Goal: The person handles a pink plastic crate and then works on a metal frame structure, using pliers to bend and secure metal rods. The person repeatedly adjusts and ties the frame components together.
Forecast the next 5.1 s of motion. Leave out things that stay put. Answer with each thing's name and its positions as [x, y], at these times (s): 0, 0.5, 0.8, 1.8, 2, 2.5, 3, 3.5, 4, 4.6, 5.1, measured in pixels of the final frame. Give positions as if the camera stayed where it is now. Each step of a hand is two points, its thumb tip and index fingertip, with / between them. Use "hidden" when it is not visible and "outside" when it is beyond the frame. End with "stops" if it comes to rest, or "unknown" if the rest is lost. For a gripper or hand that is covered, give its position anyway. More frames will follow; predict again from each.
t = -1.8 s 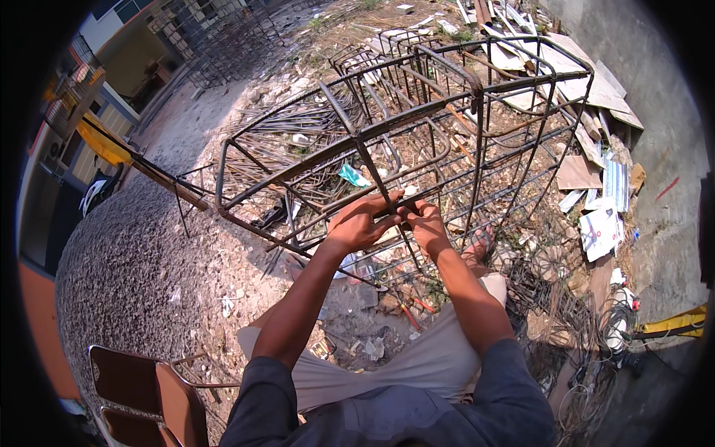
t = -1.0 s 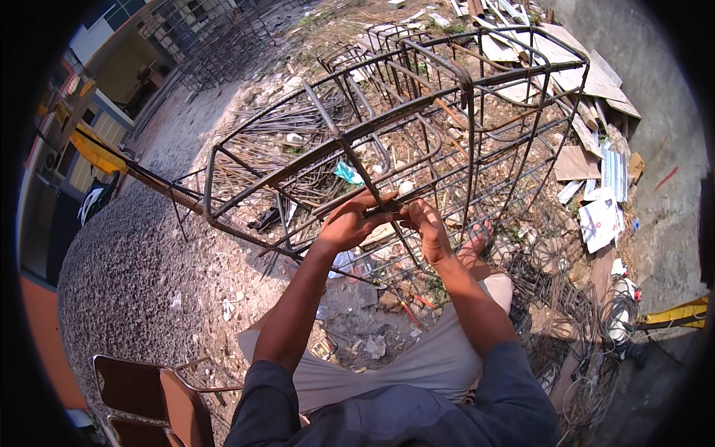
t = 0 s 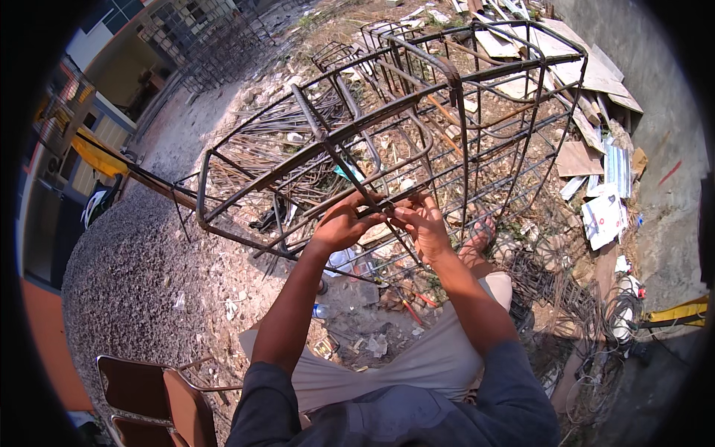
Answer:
left hand: [384, 219]/[377, 200] [381, 220]/[374, 197] [379, 220]/[369, 201] [379, 219]/[381, 198] [377, 216]/[380, 194] [377, 217]/[376, 195] [378, 219]/[374, 201] [382, 217]/[376, 203] [391, 207]/[373, 204] [390, 210]/[373, 205] [386, 212]/[366, 205]
right hand: [400, 209]/[405, 197] [398, 206]/[392, 207] [397, 213]/[391, 215] [379, 216]/[382, 217] [378, 211]/[380, 215] [382, 208]/[380, 205] [398, 221]/[397, 219] [390, 209]/[389, 206] [388, 208]/[387, 207] [389, 208]/[386, 206] [370, 191]/[363, 189]

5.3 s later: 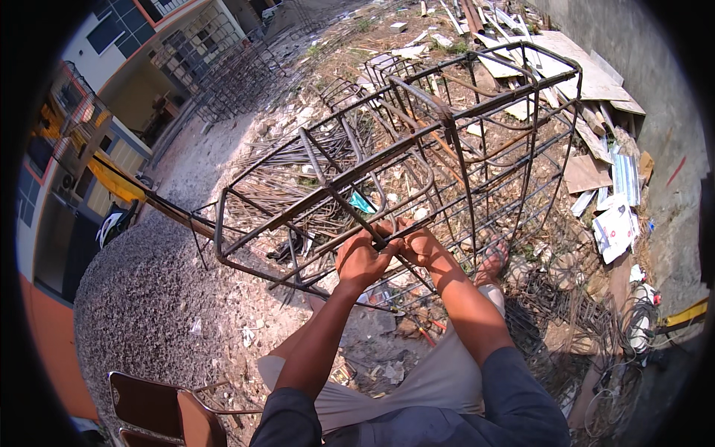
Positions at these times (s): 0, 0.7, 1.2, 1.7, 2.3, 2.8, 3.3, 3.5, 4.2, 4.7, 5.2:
rectangular rebar cage: [408, 177] [406, 178] [402, 184] [405, 183] [404, 186] [402, 187] [404, 186] [406, 187] [399, 189] stops
right hand: [392, 223]/[383, 224] [401, 210]/[385, 224] [410, 247]/[417, 242] [395, 241]/[399, 234] [401, 245]/[407, 240] [402, 244]/[407, 238] [401, 257]/[401, 251] [412, 251]/[414, 246] [405, 237]/[403, 231] [423, 237]/[423, 233] [407, 228]/[415, 232]

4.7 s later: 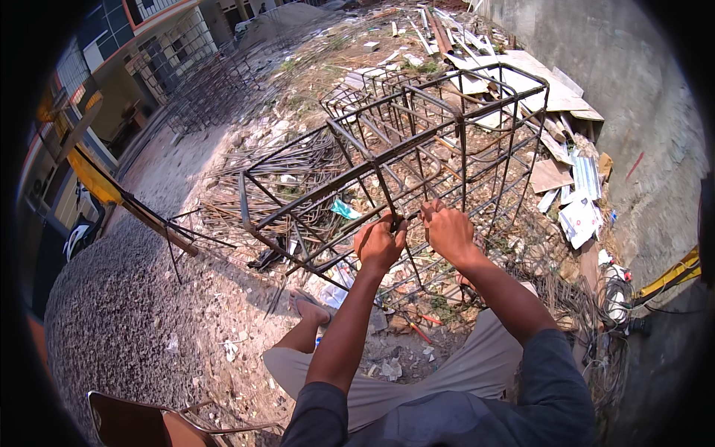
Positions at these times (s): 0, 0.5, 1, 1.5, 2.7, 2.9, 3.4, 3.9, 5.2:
orange-handled pliers: [421, 325] [421, 325] [421, 325] [415, 325] [424, 311] [448, 306] [428, 305] [433, 298] [451, 245]
right hand: [427, 221]/[426, 218] [412, 213]/[419, 217] [440, 218]/[447, 215] [416, 331]/[422, 332] [423, 319]/[433, 317] [445, 312]/[448, 305] [427, 279]/[415, 271] [432, 311]/[430, 315] [465, 262]/[455, 233]

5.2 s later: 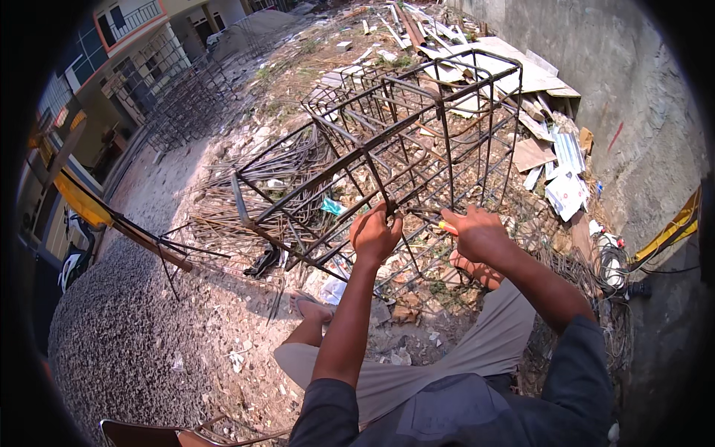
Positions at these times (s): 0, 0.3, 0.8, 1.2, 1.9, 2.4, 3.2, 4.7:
right hand: [460, 240]/[447, 213] [462, 240]/[446, 213] [461, 241]/[445, 216] [461, 239]/[446, 215] [462, 240]/[448, 213] [466, 241]/[449, 212] [461, 237]/[452, 215] [454, 232]/[461, 220]

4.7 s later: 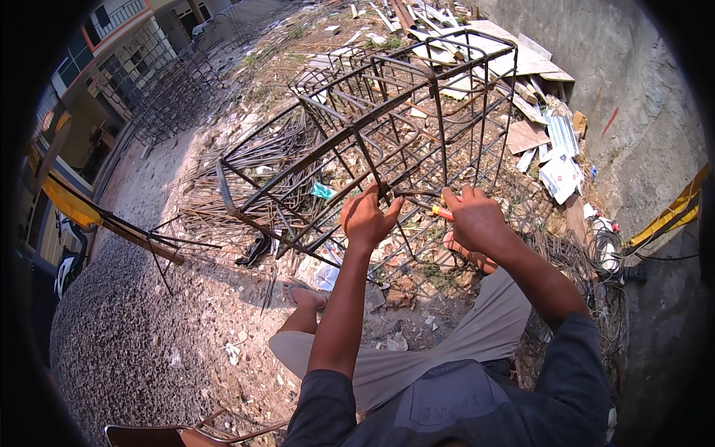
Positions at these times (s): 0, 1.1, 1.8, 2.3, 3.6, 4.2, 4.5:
orange-handled pliers: [438, 208] [442, 183] [437, 218] [442, 204] [431, 211] [431, 217] [432, 224]
left hand: [403, 200]/[380, 190] [389, 195]/[382, 187] [390, 203]/[383, 193] stops
right hand: [449, 214]/[456, 201] [453, 189]/[455, 177] [446, 249]/[450, 239] [448, 211]/[459, 203] [438, 224]/[446, 203] [433, 245]/[444, 229] [441, 250]/[430, 247]

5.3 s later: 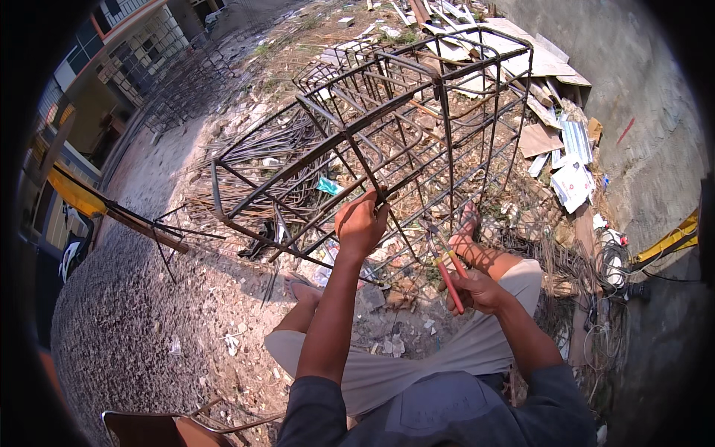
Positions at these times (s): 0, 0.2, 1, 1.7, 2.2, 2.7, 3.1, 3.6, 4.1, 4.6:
rectangular rebar cage: [382, 150] [383, 147] [386, 154] [368, 159] [386, 157] [394, 150] [383, 159] [387, 163] [386, 161] [382, 150]
orange-handled pliers: [448, 266] [443, 277] [415, 301] [402, 321] stops
thin tie wire: hidden hidden hidden [399, 277] [399, 269] [397, 239] [373, 223] [363, 225] [356, 222] hidden
left hand: [385, 206]/[379, 190] [387, 209]/[379, 196] [376, 220]/[367, 199] [350, 236]/[337, 238] [348, 225]/[334, 235] [366, 200]/[351, 212] [356, 206]/[340, 217] [351, 221]/[336, 218] [353, 222]/[338, 226] [355, 221]/[341, 225]
right hand: [454, 272]/[442, 288] [446, 285]/[446, 296] [420, 315]/[421, 304] [396, 279]/[399, 280] [399, 268]/[395, 274] [399, 229]/[399, 229] [381, 202]/[373, 207] [360, 205]/[358, 212] [363, 206]/[357, 219] [364, 218]/[358, 204]

